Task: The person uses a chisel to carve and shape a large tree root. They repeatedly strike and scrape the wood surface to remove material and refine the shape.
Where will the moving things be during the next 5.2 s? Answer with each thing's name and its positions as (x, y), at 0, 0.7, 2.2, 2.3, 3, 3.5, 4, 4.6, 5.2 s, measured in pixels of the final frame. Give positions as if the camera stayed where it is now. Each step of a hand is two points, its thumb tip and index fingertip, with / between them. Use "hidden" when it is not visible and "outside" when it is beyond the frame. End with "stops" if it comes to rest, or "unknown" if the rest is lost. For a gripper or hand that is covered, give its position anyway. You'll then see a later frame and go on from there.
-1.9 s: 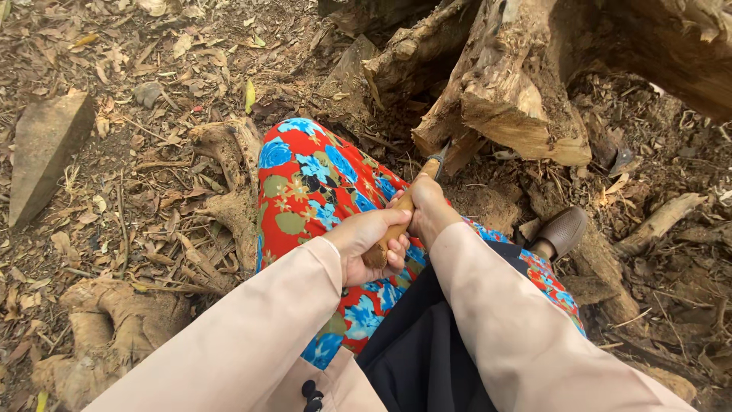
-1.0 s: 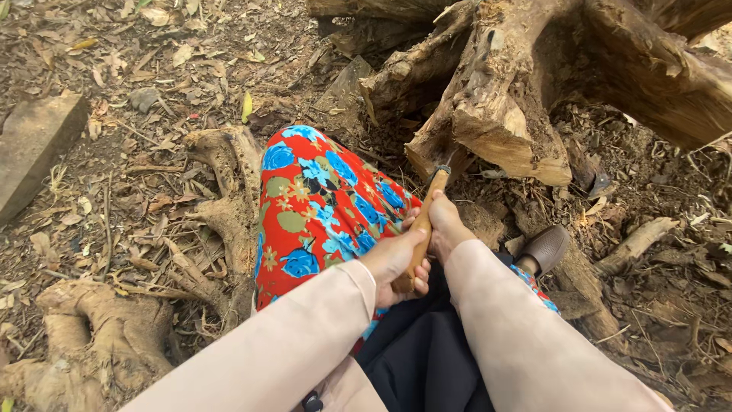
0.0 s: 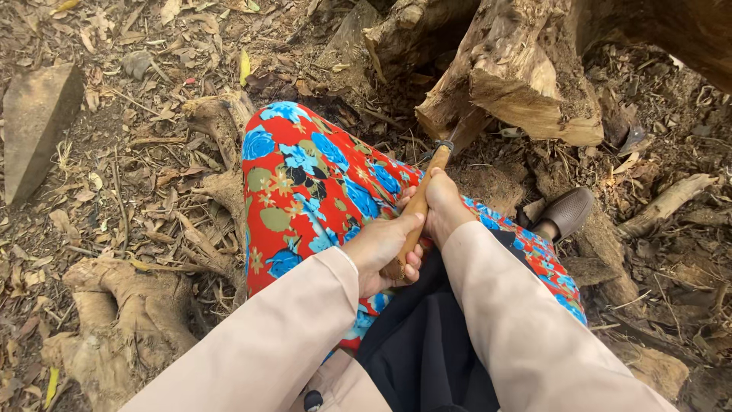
wooden-handled chisel: (421, 204) (414, 190) (439, 201) (446, 201) (430, 213) (437, 197) (416, 215) (425, 202) (440, 197)
left hand: (421, 216)/(421, 234) (411, 197)/(410, 218) (446, 217)/(439, 242) (450, 217)/(447, 244) (430, 225)/(434, 252) (437, 213)/(437, 237) (410, 219)/(419, 246) (420, 211)/(429, 235) (448, 211)/(445, 228)
right hand: (437, 169)/(422, 180) (436, 154)/(419, 170) (456, 157)/(436, 177) (456, 157)/(439, 178) (441, 170)/(431, 182) (445, 162)/(430, 180) (429, 167)/(417, 184) (434, 159)/(423, 174) (451, 160)/(434, 177)

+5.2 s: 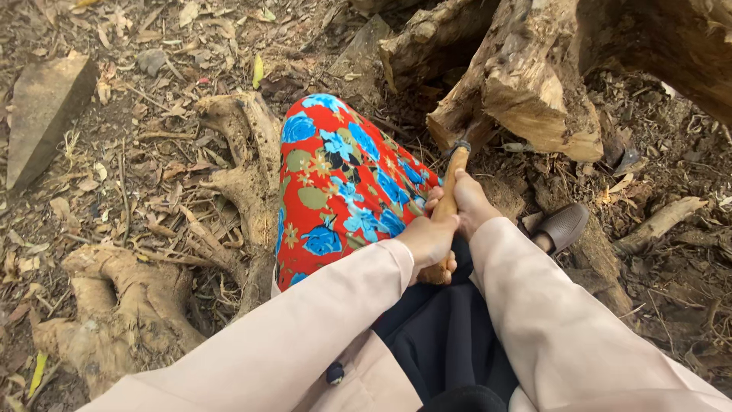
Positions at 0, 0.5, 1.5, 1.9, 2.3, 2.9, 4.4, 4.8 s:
wooden-handled chisel: (448, 203) (455, 210) (450, 209) (457, 209) (454, 215) (476, 181) (457, 177) (458, 177)
left hand: (457, 215)/(452, 233) (464, 228)/(462, 245) (455, 209)/(471, 237) (440, 233)/(477, 261) (415, 245)/(450, 278) (455, 179)/(480, 212) (428, 191)/(449, 228) (427, 185)/(448, 223)
right hand: (460, 169)/(443, 184) (463, 172)/(451, 185) (445, 173)/(440, 185) (443, 146)/(440, 160) (478, 131)/(451, 158) (489, 115)/(477, 136) (479, 106)/(465, 129) (480, 109)/(464, 131)

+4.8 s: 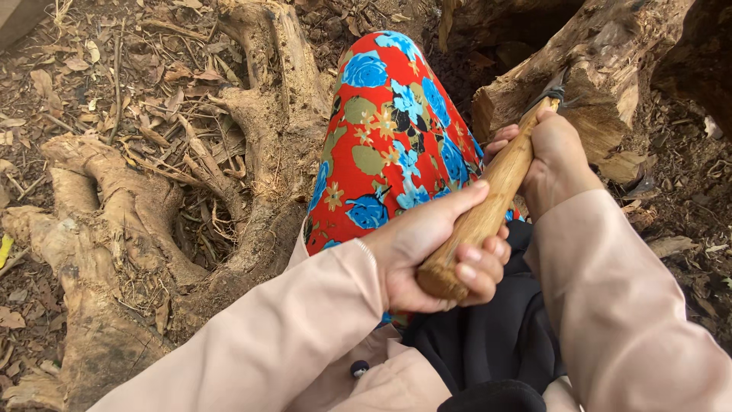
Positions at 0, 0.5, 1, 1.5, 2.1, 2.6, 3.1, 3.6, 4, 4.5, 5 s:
wooden-handled chisel: (506, 177) (522, 168) (486, 202) (497, 188) (518, 175) (519, 187) (499, 200) (489, 201) (475, 216) (472, 216) (477, 221)
left hand: (484, 183)/(498, 231) (505, 171)/(521, 216) (460, 217)/(475, 262) (481, 189)/(496, 235) (496, 183)/(512, 225) (504, 194)/(525, 235) (504, 234)/(496, 258) (501, 230)/(498, 252) (479, 231)/(490, 261) (466, 229)/(482, 268) (478, 234)/(493, 283)
right hand: (542, 106)/(517, 125) (550, 97)/(529, 114) (531, 130)/(504, 147) (531, 118)/(512, 135) (545, 99)/(526, 119) (538, 114)/(520, 134) (510, 146)/(490, 160) (504, 144)/(487, 157) (481, 157)/(468, 170) (479, 164)/(472, 172) (480, 171)/(473, 183)

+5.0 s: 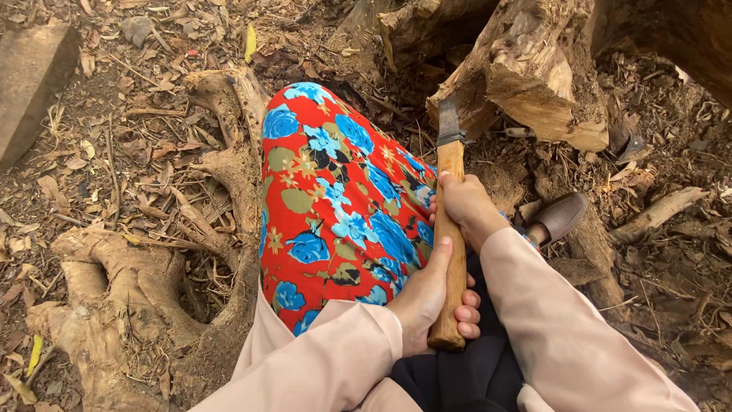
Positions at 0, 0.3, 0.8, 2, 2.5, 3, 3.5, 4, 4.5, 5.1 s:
wooden-handled chisel: (450, 220) (463, 216) (471, 219) (502, 220) (495, 222) (467, 185) (461, 179) (457, 153) (435, 118) (474, 71)
left hand: (446, 233)/(472, 277) (466, 228)/(492, 271) (471, 238)/(490, 280) (522, 248)/(526, 284) (512, 245)/(534, 292) (457, 199)/(480, 246) (452, 194)/(474, 234) (439, 144)/(468, 167) (411, 102)/(436, 123) (455, 64)/(480, 84)
right hand: (445, 171)/(443, 183) (457, 165)/(452, 183) (465, 167)/(460, 181) (482, 167)/(476, 181) (478, 174)/(476, 185) (462, 130)/(455, 149) (463, 117)/(453, 138) (455, 95)/(448, 113) (448, 68)/(445, 79) (490, 14)/(485, 28)

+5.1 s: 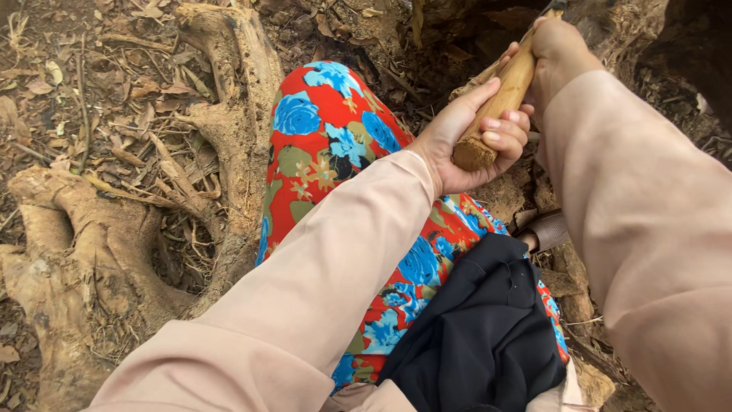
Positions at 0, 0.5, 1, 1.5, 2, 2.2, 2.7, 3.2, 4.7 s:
wooden-handled chisel: (514, 80) (480, 169) (502, 120) (491, 144) (479, 191) (505, 189) (541, 268) (549, 215) (603, 259)
left hand: (501, 74)/(524, 104) (451, 192)/(471, 228) (489, 128)/(501, 170) (480, 153)/(491, 194) (473, 269)/(456, 276) (490, 300)/(464, 279) (554, 352)/(524, 339) (576, 280)/(552, 292) (666, 317)/(643, 341)
right hand: (542, 13)/(532, 27) (513, 101)/(484, 121) (531, 51)/(508, 68) (516, 75)/(495, 94) (475, 144)/(467, 162) (531, 134)/(497, 159) (577, 208)/(541, 221) (568, 142)/(541, 162) (603, 169)/(573, 185)

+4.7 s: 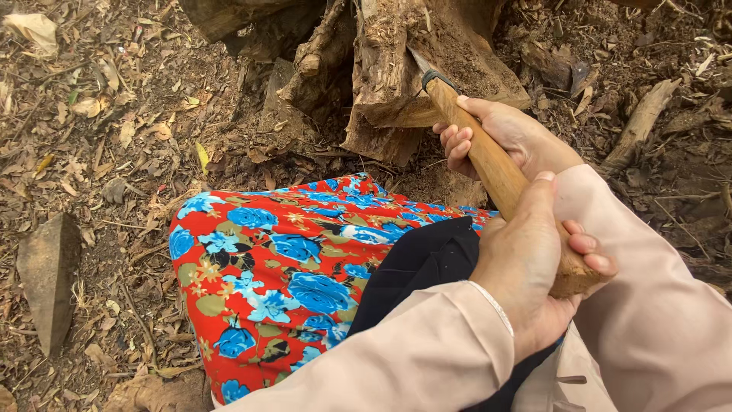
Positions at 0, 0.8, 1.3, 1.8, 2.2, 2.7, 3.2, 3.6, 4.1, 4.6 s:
wooden-handled chisel: (494, 166) (455, 148) (457, 144) (459, 135) (476, 133) (477, 118) (474, 129) (582, 88) (495, 143) (512, 135)
left hand: (543, 177)/(553, 210) (480, 161)/(487, 168) (483, 151)/(496, 186) (466, 134)/(508, 174) (496, 150)/(524, 172) (489, 134)/(520, 153) (480, 137)/(521, 175) (663, 80)/(691, 105) (507, 151)/(552, 177) (595, 147)/(598, 190)
right hand: (458, 99)/(445, 127) (428, 90)/(425, 103) (434, 89)/(437, 101) (434, 94)/(434, 99) (444, 84)/(442, 99) (443, 69)/(443, 79) (437, 81)/(434, 93) (587, 108)/(576, 128) (450, 81)/(451, 99) (470, 77)/(459, 94)

